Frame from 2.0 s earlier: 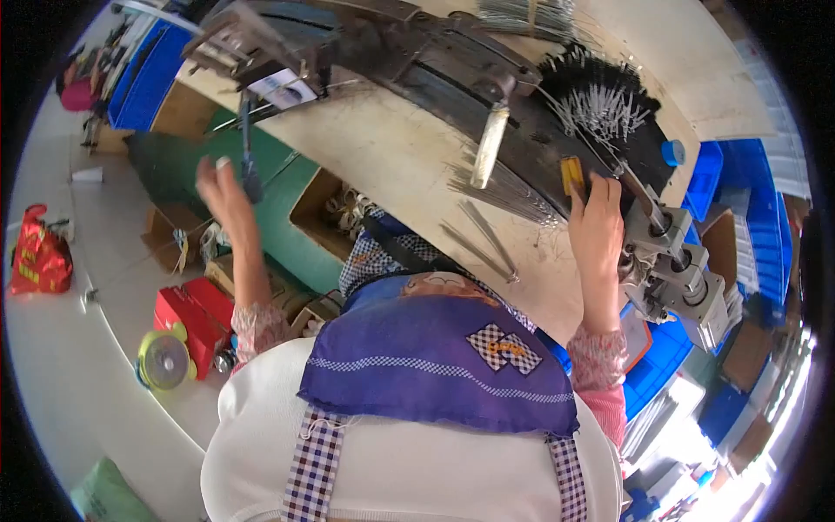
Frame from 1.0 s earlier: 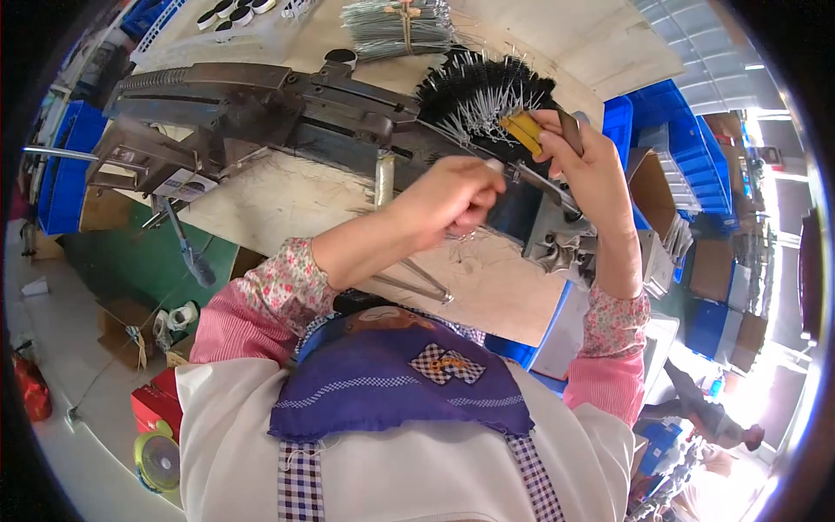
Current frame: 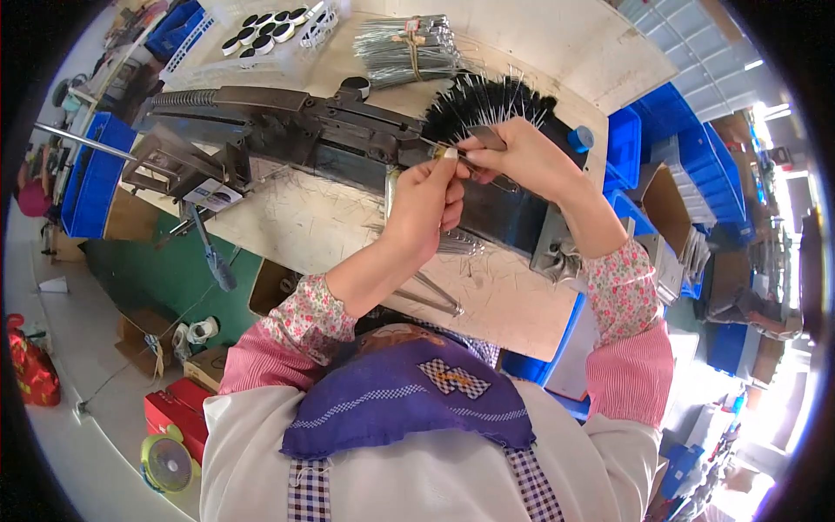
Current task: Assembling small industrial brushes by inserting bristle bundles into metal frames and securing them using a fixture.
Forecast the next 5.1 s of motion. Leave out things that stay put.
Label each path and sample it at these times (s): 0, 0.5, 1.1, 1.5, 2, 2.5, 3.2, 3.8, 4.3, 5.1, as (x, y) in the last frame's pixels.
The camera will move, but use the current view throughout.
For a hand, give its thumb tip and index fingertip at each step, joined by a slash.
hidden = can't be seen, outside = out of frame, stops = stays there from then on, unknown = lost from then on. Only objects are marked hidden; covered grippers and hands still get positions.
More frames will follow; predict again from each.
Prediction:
yellow bristle holder: (440, 153) (462, 148) (446, 156) (448, 147) (451, 144) (441, 137) (478, 201) stops
flat gray metal plate: (488, 137) (496, 116) (445, 139) (458, 139) (471, 111) (479, 212) (480, 309) (519, 279) hidden hidden
clamp lever with pale handle: (391, 191) (391, 191) (391, 191) (391, 191) (391, 191) (391, 191) (391, 191) (391, 191) (382, 203) (320, 175)
left hand: (454, 157)/(461, 175) (435, 144)/(465, 168) (395, 135)/(465, 147) (391, 133)/(461, 143) (386, 127)/(457, 141) (383, 125)/(428, 159) (291, 261)/(274, 219) (347, 265)/(342, 215) (385, 205)/(392, 223) (488, 217)/(484, 230)
right hand: (469, 154)/(466, 153) (475, 137)/(464, 137) (485, 156)/(466, 131) (487, 150)/(476, 139) (490, 133)/(486, 120) (471, 176)/(463, 139) (472, 312)/(476, 303) (511, 272)/(523, 258) (474, 171)/(473, 165) (536, 112)/(551, 115)

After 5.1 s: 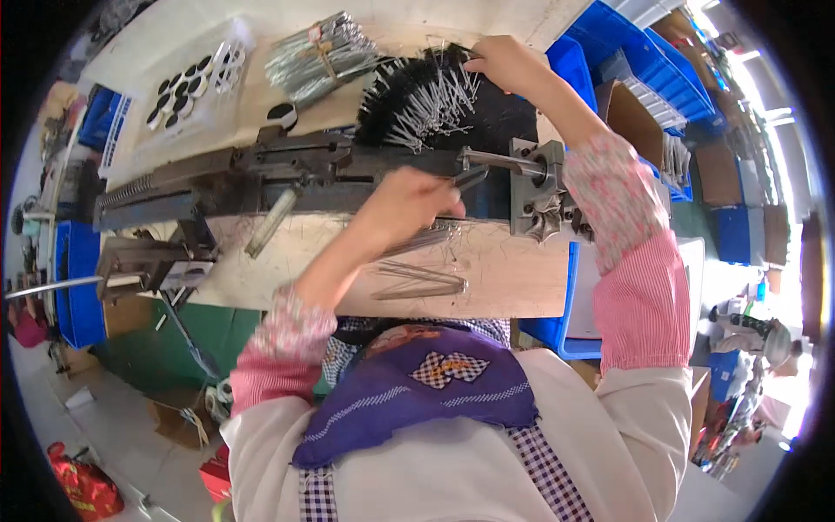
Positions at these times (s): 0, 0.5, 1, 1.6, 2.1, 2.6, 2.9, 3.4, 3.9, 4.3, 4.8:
yellow bristle holder: (432, 189) (432, 189) (432, 189) (436, 179) (496, 216) (477, 123) (382, 148) (384, 143) (378, 152) (379, 146) (369, 148)
flat gray metal plate: hidden (415, 126) (375, 146) hidden hidden hidden (414, 124) (400, 131) (385, 139) (392, 130) (426, 213)
clamp lever with pale handle: (271, 222) (309, 217) (350, 212) stops
wire brush frame: (470, 176) (369, 136) (360, 150) (407, 149) stops
left hand: (447, 202)/(448, 214) (330, 156)/(340, 148) (387, 202)/(380, 204) (227, 315)/(203, 308) (229, 246)/(243, 246) (392, 149)/(408, 164) (394, 157)/(409, 171) (337, 141)/(412, 134) (321, 161)/(392, 141) (321, 151)/(394, 136) (309, 152)/(380, 139)
right hand: (462, 76)/(478, 74) (388, 148)/(388, 133) (380, 147)/(373, 140) (456, 179)/(452, 168) (502, 205)/(512, 203) (494, 115)/(483, 100) (407, 145)/(400, 142) (432, 109)/(411, 90) (413, 139)/(401, 132) (421, 136)/(404, 130) (419, 165)/(395, 130)

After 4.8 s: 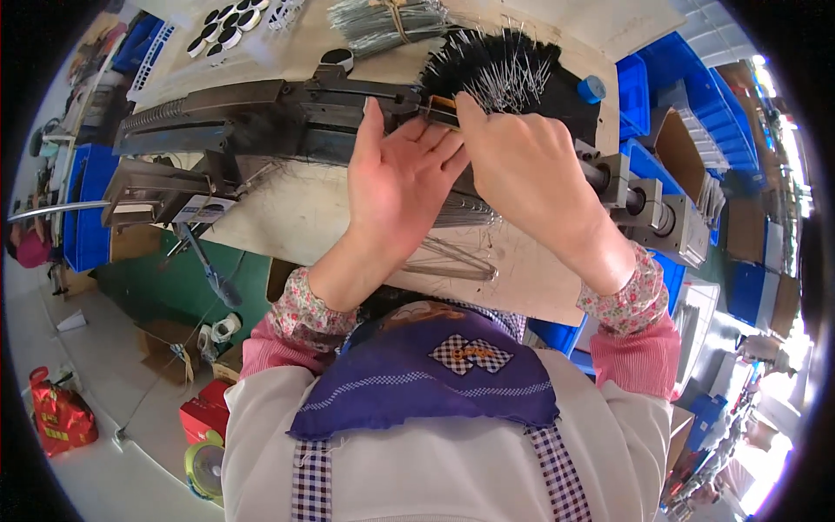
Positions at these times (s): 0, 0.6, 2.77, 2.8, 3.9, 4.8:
yellow bristle holder: (444, 111) (500, 164) (500, 164) (500, 164) hidden (566, 233)
flat gray metal plate: (479, 193) (484, 265) hidden hidden (452, 120) (593, 224)
wire brush frame: hidden hidden (505, 144) (496, 142) hidden (482, 125)
left hand: (372, 100)/(453, 104) (474, 191)/(489, 176) (491, 153)/(493, 161) (484, 148)/(487, 153) (392, 184)/(389, 184) (498, 133)/(501, 155)
right hand: (488, 142)/(470, 99) (496, 273)/(493, 260) (531, 126)/(528, 116) (520, 131)/(519, 120) (465, 133)/(447, 116) (578, 214)/(583, 199)

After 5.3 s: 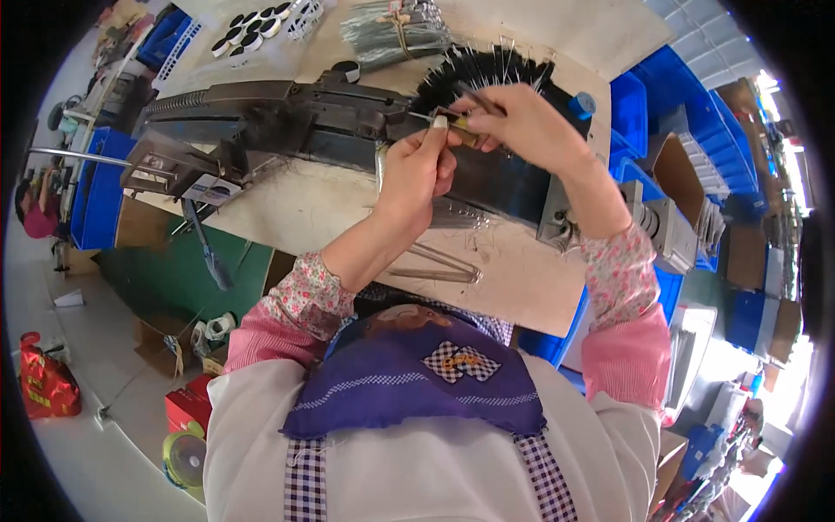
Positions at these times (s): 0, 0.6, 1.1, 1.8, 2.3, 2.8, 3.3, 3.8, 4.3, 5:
yellow bristle holder: (457, 127) (436, 116) (433, 122) (431, 117) (469, 158) (468, 166) stops
flat gray metal plate: (478, 98) (459, 107) (442, 115) (461, 227) (468, 284) (483, 267) (508, 237) (468, 150) (552, 67) (428, 113)
clamp lever with pale handle: (381, 164) (381, 164) (381, 164) (381, 164) (381, 164) (381, 164) (381, 164) (380, 139) (306, 153) (306, 153)
lever with blue handle: (217, 269) (217, 269) (217, 269) (217, 269) (217, 269) (172, 283) (217, 270) stops
wire brush frame: (431, 119) (431, 119) (431, 119) (431, 119) (431, 119) (431, 119) (431, 119) (449, 120) hidden hidden
wire brush frame: hidden hidden hidden hidden hidden hidden (468, 242) (490, 197) (507, 160) (413, 111)
left hand: (443, 125)/(456, 143) (380, 113)/(456, 120) (376, 117)/(445, 116) (370, 108)/(438, 119) (459, 174)/(469, 169) (186, 278)/(151, 274) (449, 285)/(462, 270) (352, 148)/(373, 159) (498, 168)/(496, 181) (327, 145)/(343, 154)
right hand: (468, 116)/(456, 110) (486, 135)/(454, 113) (474, 125)/(464, 114) (474, 155)/(459, 109) (480, 287)/(480, 278) (492, 275)/(494, 260) (485, 229)/(476, 215) (497, 157)/(493, 148) (542, 80)/(553, 77) (423, 122)/(428, 112)

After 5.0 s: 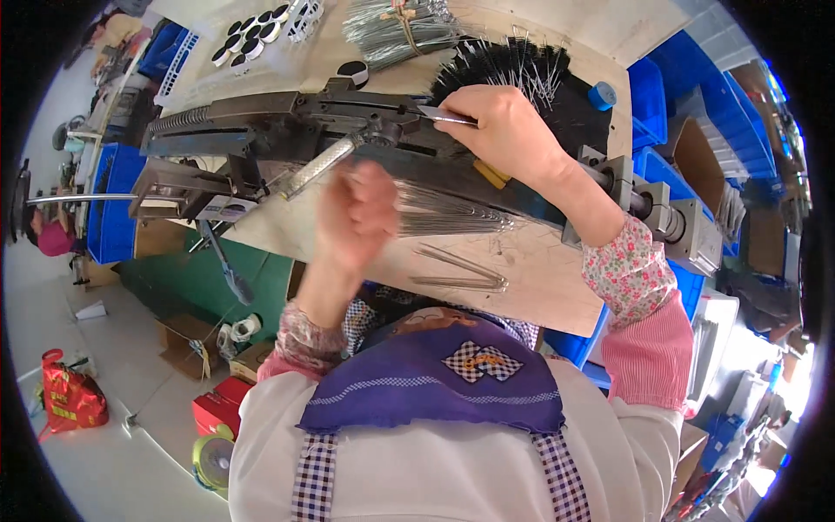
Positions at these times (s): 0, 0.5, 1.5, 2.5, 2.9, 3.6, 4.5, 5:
yellow bristle holder: (492, 172) (492, 172) (600, 191) (448, 122) (459, 131) (455, 124) (494, 168) (476, 172)
flat gray metal plate: (446, 116) (451, 122) hidden (473, 122) (451, 116) (490, 85) (494, 289) hidden
clamp lever with pale handle: (318, 166) (410, 179) (407, 197) stops
lever with blue handle: (237, 284) (237, 284) (237, 284) (237, 284) (237, 284) (237, 284) (237, 284) (197, 292)
wire brush frame: (431, 115) (445, 123) (477, 141) stops
left hand: (341, 153)/(359, 164) (418, 186)/(411, 178) (477, 129)/(487, 152) (400, 112)/(479, 120) (396, 125)/(464, 121) (385, 119)/(458, 120) (478, 183)/(490, 179) (205, 287)/(172, 284)
right hand: (442, 126)/(446, 114) (459, 124)/(459, 117) (611, 182)/(611, 171) (512, 134)/(485, 107) (486, 120)/(476, 115) (510, 102)/(503, 78) (504, 292)/(504, 280) (527, 262)/(531, 255)

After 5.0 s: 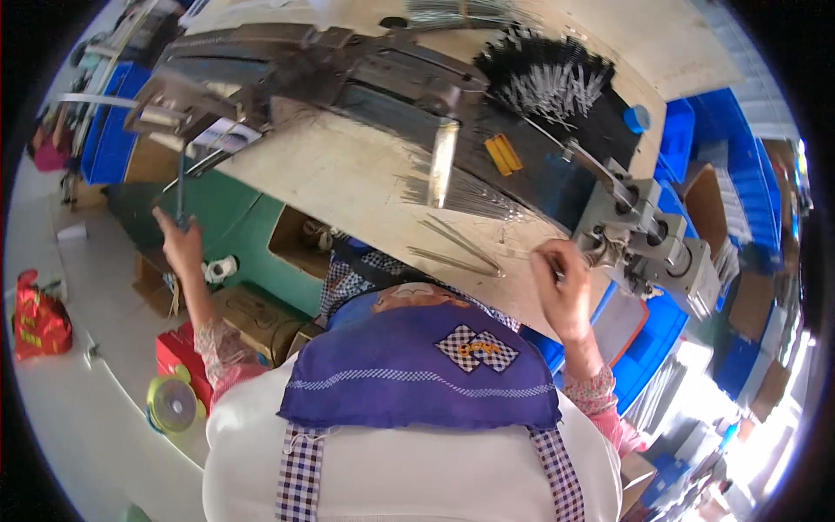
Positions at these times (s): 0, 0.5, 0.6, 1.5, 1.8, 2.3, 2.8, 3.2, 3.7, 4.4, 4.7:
yellow bristle holder: (504, 154) (504, 154) (504, 154) (504, 154) (504, 154) (504, 154) (518, 156) (572, 230) (521, 98) (508, 108) (504, 114)
flat gray metal plate: hidden hidden hidden hidden (558, 110) (504, 107) hidden hidden hidden (587, 83) (508, 86)
clamp lever with pale handle: (442, 163) (442, 163) (442, 163) (442, 163) (442, 163) (419, 126) (437, 149) (437, 149) (437, 149) hidden hidden
lever with blue handle: (181, 222) (227, 217) stops
wire brush frame: (519, 253) (417, 191) (387, 176) (550, 149) (511, 100) (492, 92) (513, 112) (513, 112) (513, 112) hidden hidden
left hand: (191, 218)/(158, 210) (430, 228)/(434, 232) (394, 179)/(404, 188) (538, 162)/(529, 173) (486, 91)/(486, 85) (422, 112)/(467, 137) (283, 114)/(303, 126) (446, 130)/(456, 157) (514, 114)/(516, 136) (447, 69)/(528, 109) (432, 83)/(514, 102)
right hand: (532, 260)/(537, 253) (552, 206)/(550, 177) (582, 169)/(580, 148) (590, 125)/(592, 120) (521, 112)/(523, 101) (493, 109)/(498, 100) (526, 154)/(534, 150) (585, 226)/(594, 229) (545, 103)/(534, 89) (596, 116)/(584, 83) (533, 105)/(525, 83)

